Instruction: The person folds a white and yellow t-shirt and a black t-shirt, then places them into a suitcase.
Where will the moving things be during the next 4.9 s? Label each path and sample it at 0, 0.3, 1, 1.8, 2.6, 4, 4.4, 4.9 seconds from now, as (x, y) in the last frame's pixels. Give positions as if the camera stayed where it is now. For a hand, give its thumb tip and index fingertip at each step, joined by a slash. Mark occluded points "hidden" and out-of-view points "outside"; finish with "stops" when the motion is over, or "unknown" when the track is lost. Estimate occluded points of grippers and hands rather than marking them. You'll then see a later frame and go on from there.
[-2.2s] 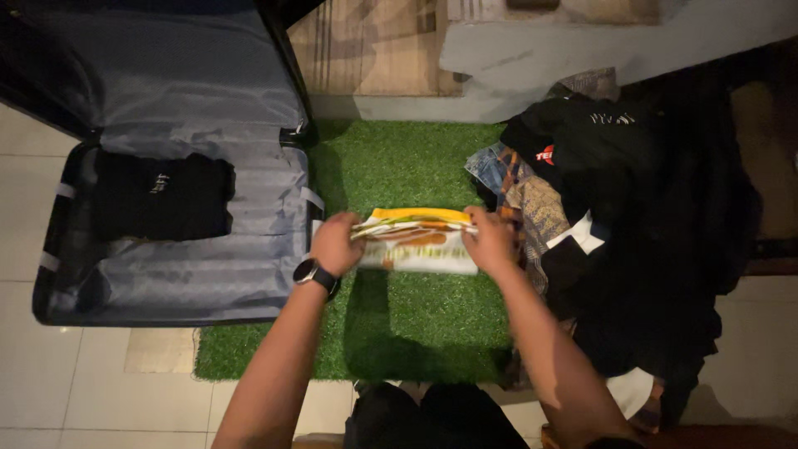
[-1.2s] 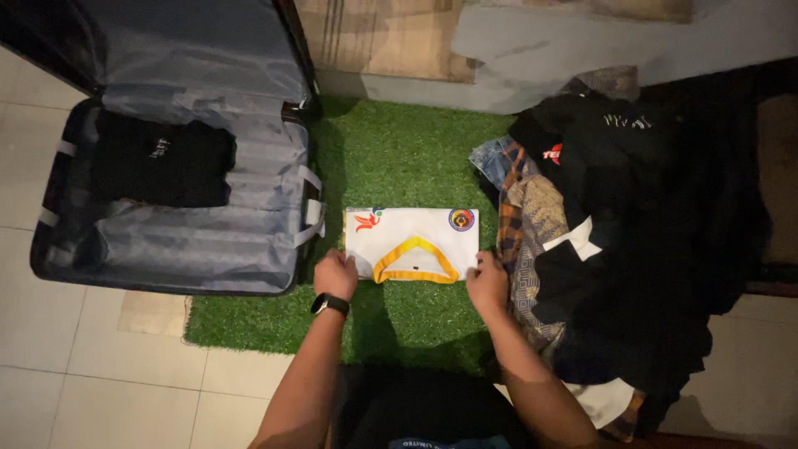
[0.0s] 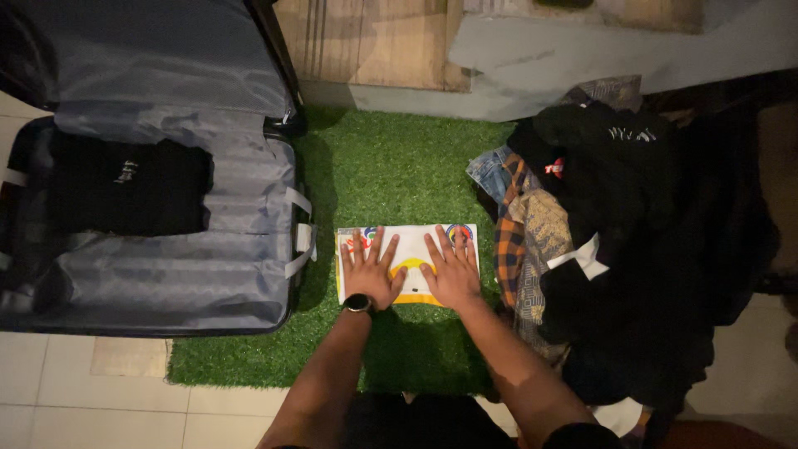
white t-shirt with yellow collar: (408, 263) (408, 263) (408, 263) (408, 263) (406, 267) (390, 315) (401, 309) (396, 301)
left hand: (405, 271)/(395, 234) (405, 272)/(395, 234) (370, 276)/(355, 247) (398, 275)/(394, 242) (461, 252)/(461, 242) (268, 326)/(299, 300) (339, 294)/(339, 292) (309, 291)/(312, 289)
right hand: (423, 266)/(428, 235) (425, 266)/(432, 235) (457, 272)/(469, 245) (458, 271)/(470, 241) (488, 349)/(489, 334) (474, 298)/(467, 284) (465, 279)/(464, 281) (479, 273)/(471, 266)

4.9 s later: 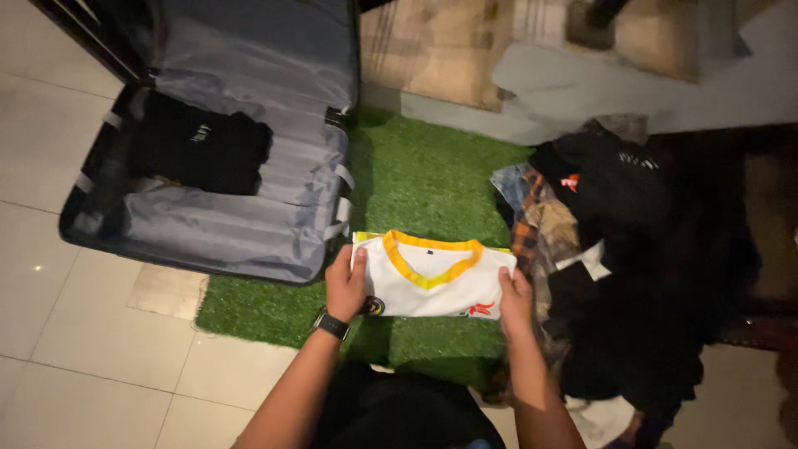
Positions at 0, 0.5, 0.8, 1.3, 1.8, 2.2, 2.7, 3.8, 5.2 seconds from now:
white t-shirt with yellow collar: (431, 278) (274, 196) (231, 162) (231, 164) (207, 159) stops
left hand: (362, 252)/(362, 254) (176, 160)/(190, 165) (156, 130)/(151, 133) (167, 154)/(156, 130) (195, 161)/(185, 132) (199, 162)/(188, 134) (202, 166)/(193, 139) (250, 234)/(255, 202) (384, 332)/(378, 323)
right hand: (504, 270)/(496, 265) (366, 193)/(361, 188) (300, 165)/(304, 165) (296, 176)/(313, 162) (211, 179)/(223, 151) (213, 180)/(225, 152) (214, 178)/(226, 149) (257, 240)/(264, 207) (419, 346)/(433, 317)

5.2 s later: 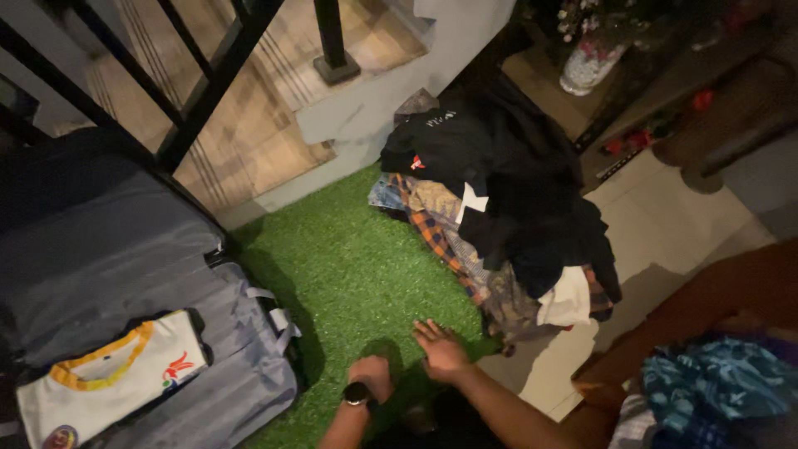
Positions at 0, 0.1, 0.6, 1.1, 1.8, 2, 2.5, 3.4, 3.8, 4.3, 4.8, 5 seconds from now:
black t-shirt with white print: (455, 146) (455, 146) (455, 146) (455, 146) (454, 147) (460, 140) (459, 247) (386, 346) (395, 340) stops
left hand: (392, 377)/(383, 374) (389, 384)/(384, 379) (410, 372)/(384, 348) (426, 371)/(389, 347) (436, 364)/(390, 351) (436, 358)/(391, 350) (468, 259)/(448, 247) (417, 352)/(406, 332) (443, 347)/(432, 342) (420, 362)/(406, 358) (412, 379)/(393, 377) (402, 386)/(385, 382)
right hand: (424, 362)/(416, 332) (426, 361)/(416, 330) (506, 244)/(508, 226) (533, 181)/(534, 180) (490, 158)/(491, 137) (497, 138)/(496, 129) (518, 261)/(499, 243) (494, 317)/(474, 299) (495, 322)/(478, 302) (447, 286)/(435, 282) (414, 243)/(400, 225) (410, 243)/(399, 225)

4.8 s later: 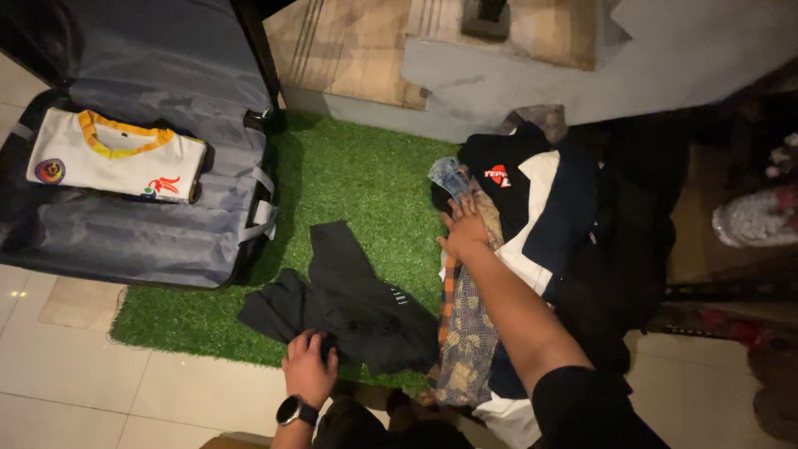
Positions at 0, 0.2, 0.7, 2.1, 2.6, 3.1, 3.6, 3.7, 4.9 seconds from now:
black t-shirt with white print: (345, 309) (345, 309) (346, 301) (351, 365) (382, 402) (424, 406) (428, 424) (416, 418) (360, 448)
left hand: (333, 351)/(320, 335) (320, 349)/(310, 333) (299, 335)/(302, 295) (361, 338)/(367, 333) (361, 397)/(370, 376) (370, 348)/(366, 338) (356, 372)/(364, 361) (342, 367)/(341, 359) (261, 390)/(260, 384)
right hand: (439, 241)/(443, 215) (436, 238)/(441, 214) (385, 350)/(389, 325) (384, 383)/(415, 376) (456, 409)/(464, 392) outside/(540, 440) outside/(546, 447) outside outside

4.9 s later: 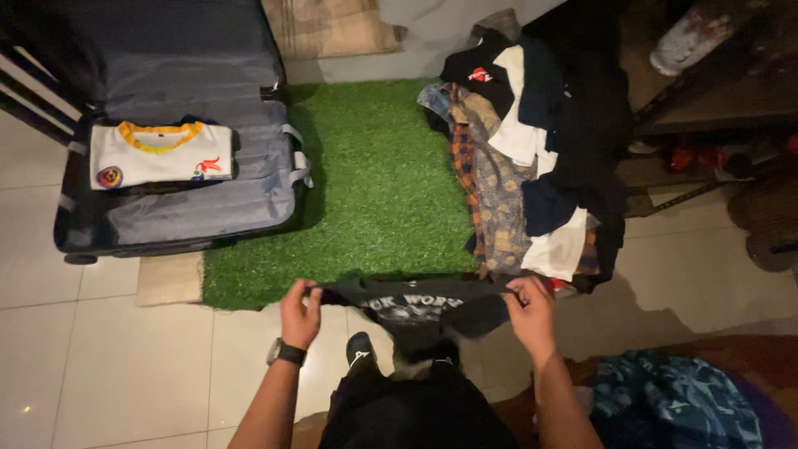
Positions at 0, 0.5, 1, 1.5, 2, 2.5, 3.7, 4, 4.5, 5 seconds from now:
black t-shirt with white print: (415, 309) (376, 300) (403, 295) (373, 308) (406, 296) (439, 280) (377, 280) (363, 282) (356, 291) (356, 264)
left hand: (318, 290)/(316, 287) (274, 282)/(265, 282) (316, 256)/(307, 254) (377, 322)/(372, 297) (365, 308)/(369, 297) (301, 321)/(297, 314) (226, 302)/(223, 294) (193, 297)/(198, 286) (198, 289)/(198, 283) (173, 254)/(165, 250)
right hand: (508, 293)/(513, 288) (496, 297)/(500, 289) (514, 286)/(518, 276) (382, 310)/(381, 301) (460, 264)/(454, 249) (555, 244)/(528, 214) (525, 256)/(527, 241) (515, 262)/(508, 252) (497, 265)/(502, 254) (533, 217)/(532, 217)

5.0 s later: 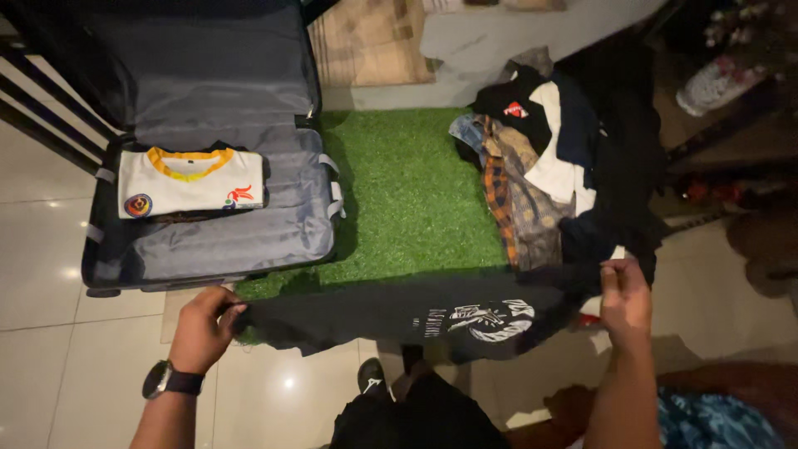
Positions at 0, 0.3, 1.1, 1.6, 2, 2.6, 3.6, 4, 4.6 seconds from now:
black t-shirt with white print: (430, 316) (427, 267) (415, 256) (422, 268) (439, 290) (458, 319) (434, 294) (438, 262) (397, 195)
left hand: (242, 304)/(235, 300) (244, 263)/(233, 259) (260, 257)/(245, 251) (257, 277)/(249, 278) (251, 305)/(249, 305) (246, 336)/(247, 327) (174, 296)/(177, 277) (198, 282)/(188, 275) (184, 158)/(177, 142)
right hand: (605, 268)/(602, 267) (593, 209)/(589, 196) (539, 185)/(539, 178) (562, 199)/(564, 188) (618, 236)/(627, 228) (640, 269)/(646, 266) (666, 232)/(674, 225) (666, 178)/(670, 172) (570, 82)/(570, 69)

